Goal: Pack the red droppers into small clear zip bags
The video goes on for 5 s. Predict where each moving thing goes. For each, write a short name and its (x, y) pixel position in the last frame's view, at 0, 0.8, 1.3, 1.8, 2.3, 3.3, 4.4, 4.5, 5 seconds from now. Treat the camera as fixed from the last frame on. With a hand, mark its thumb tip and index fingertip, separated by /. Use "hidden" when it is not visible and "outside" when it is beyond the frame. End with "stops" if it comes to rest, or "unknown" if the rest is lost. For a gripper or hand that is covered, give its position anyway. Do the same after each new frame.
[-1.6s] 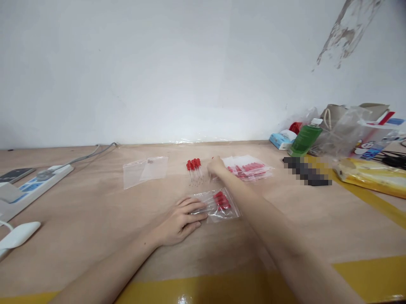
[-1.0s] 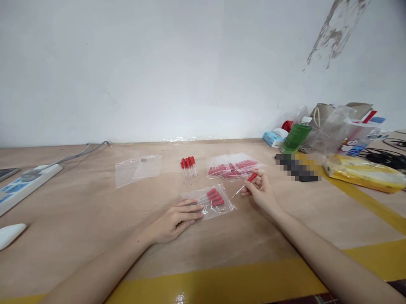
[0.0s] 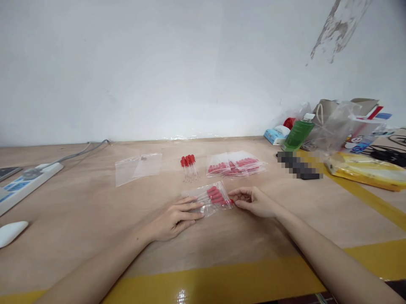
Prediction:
small clear zip bag: (207, 199) (207, 199) (207, 200) (207, 200) (207, 200) (229, 160) (225, 163) (225, 162) hidden
small clear zip bag: (147, 165) (147, 165) (147, 165) (147, 165) (147, 165) (144, 167) (154, 193) (154, 191) (184, 203)
left hand: (193, 222)/(206, 216) (193, 221)/(206, 215) (193, 222)/(206, 216) (193, 222)/(206, 216) (193, 222)/(206, 216) (151, 179)/(149, 171) (140, 210)/(149, 207) (146, 211)/(156, 198) (176, 217)/(188, 213)
right hand: (233, 203)/(229, 197) (226, 196)/(232, 200) (226, 203)/(232, 204) (227, 201)/(233, 203) (227, 199)/(231, 194) (241, 162)/(241, 163) (213, 171)/(212, 165) (213, 171)/(211, 167) (199, 167)/(198, 163)

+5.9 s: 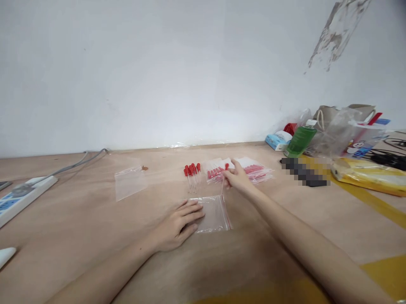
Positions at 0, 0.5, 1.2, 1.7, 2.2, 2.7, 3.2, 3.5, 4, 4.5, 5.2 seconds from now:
red dropper: (225, 175) (244, 189) (224, 205) (223, 200) (215, 222) stops
red dropper: hidden hidden hidden hidden hidden hidden (200, 170) (224, 168) (244, 190) (225, 208) (215, 213)
left hand: (195, 224)/(207, 214) (192, 223)/(200, 209) (196, 224)/(204, 205) (198, 226)/(205, 206) (196, 224)/(201, 206) (194, 220)/(193, 220) (194, 222)/(192, 220) (194, 222)/(190, 222) (194, 221)/(188, 221) (195, 222)/(200, 206) (196, 222)/(200, 209)
right hand: (222, 174)/(227, 161) (240, 186)/(246, 178) (229, 211)/(231, 207) (226, 205)/(228, 202) (228, 199)/(223, 200) (208, 172)/(206, 169) (199, 166)/(199, 161) (224, 164)/(221, 160) (243, 187)/(249, 181) (234, 211)/(233, 208) (230, 212)/(225, 214)

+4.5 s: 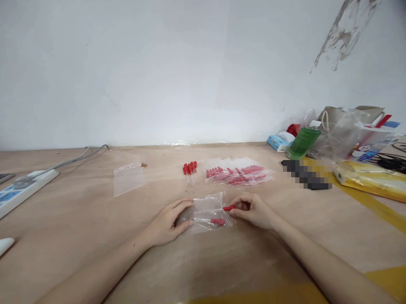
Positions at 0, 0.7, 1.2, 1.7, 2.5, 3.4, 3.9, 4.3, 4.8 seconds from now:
red dropper: (223, 209) (212, 213) (211, 217) (211, 217) (211, 217) hidden hidden hidden hidden
red dropper: hidden hidden hidden (201, 165) (244, 192) (211, 212) stops
red dropper: hidden hidden hidden hidden hidden hidden hidden (195, 174) (228, 171)
left hand: (191, 221)/(197, 205) (192, 222)/(197, 209) (191, 220)/(193, 218) (190, 221)/(196, 216) (190, 221)/(202, 216) (191, 220)/(201, 206) (191, 221)/(200, 212) stops
right hand: (231, 212)/(231, 209) (227, 212)/(222, 214) (206, 175)/(204, 173) (198, 170)/(201, 161) (242, 190)/(253, 186) (223, 209)/(221, 214) (210, 181)/(207, 178) (193, 174)/(192, 175) (223, 177)/(230, 158)

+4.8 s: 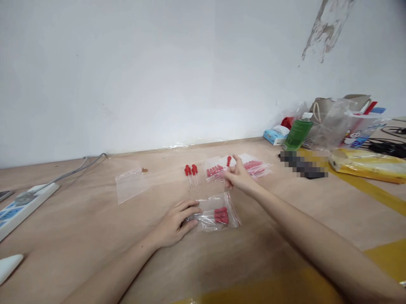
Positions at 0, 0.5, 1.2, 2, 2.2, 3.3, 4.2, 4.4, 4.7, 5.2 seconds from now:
red dropper: (228, 168) (246, 187) (222, 202) (213, 206) (214, 204) hidden hidden hidden hidden hidden
red dropper: hidden hidden hidden hidden hidden (199, 171) (244, 185) (244, 187) (244, 186) (236, 193)
left hand: (196, 221)/(203, 213) (195, 220)/(202, 208) (196, 220)/(202, 204) (197, 220)/(204, 204) (196, 220)/(201, 205) (196, 221)/(205, 208) stops
right hand: (223, 175)/(229, 156) (244, 184)/(251, 181) (229, 204)/(229, 201) (228, 202)/(219, 201) (236, 194)/(230, 192) (198, 169)/(198, 163) (242, 187)/(250, 178) (240, 188)/(249, 181) (240, 187)/(251, 181) (234, 193)/(245, 189)

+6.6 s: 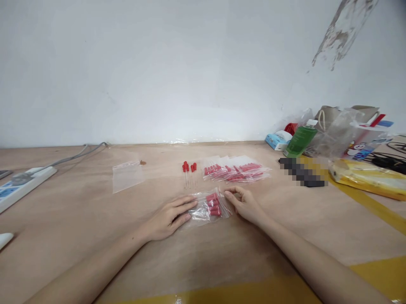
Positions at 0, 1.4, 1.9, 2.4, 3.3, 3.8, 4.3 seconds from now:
small clear zip bag: (207, 207) (210, 211) (229, 210) (238, 159) (241, 169) stops
small clear zip bag: (128, 177) (128, 177) (128, 177) (135, 176) (174, 212) (186, 212) (199, 212)
red dropper: hidden hidden hidden hidden (196, 172) (218, 171) (240, 189)
left hand: (189, 216)/(200, 203) (190, 222)/(203, 209) (173, 196)/(174, 184) (144, 184)/(144, 181) (180, 234)/(182, 226) (194, 229)/(203, 215) (202, 226)/(212, 216)
right hand: (225, 194)/(222, 193) (220, 199)/(222, 193) (241, 197)/(237, 197) (248, 160)/(253, 161) (195, 172)/(198, 167) (212, 179)/(218, 160) (234, 188)/(244, 178)

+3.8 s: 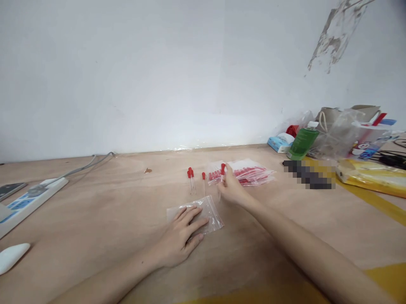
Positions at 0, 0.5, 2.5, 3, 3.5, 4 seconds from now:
small clear zip bag: (195, 218) (208, 217) (211, 218) (216, 215) stops
red dropper: (223, 176) (246, 193) (220, 222) stops
red dropper: (204, 181) (204, 181) (204, 179) (255, 192) (235, 210) (216, 215)
left hand: (202, 234)/(210, 220) (210, 231)/(220, 221) (199, 233)/(210, 219) (198, 231)/(209, 216) (198, 229)/(209, 211) (198, 229)/(208, 213)
right hand: (217, 184)/(222, 165) (239, 192)/(249, 182) (205, 182)/(206, 172) (251, 191)/(259, 180) (238, 210)/(240, 207) (238, 200)/(232, 200)

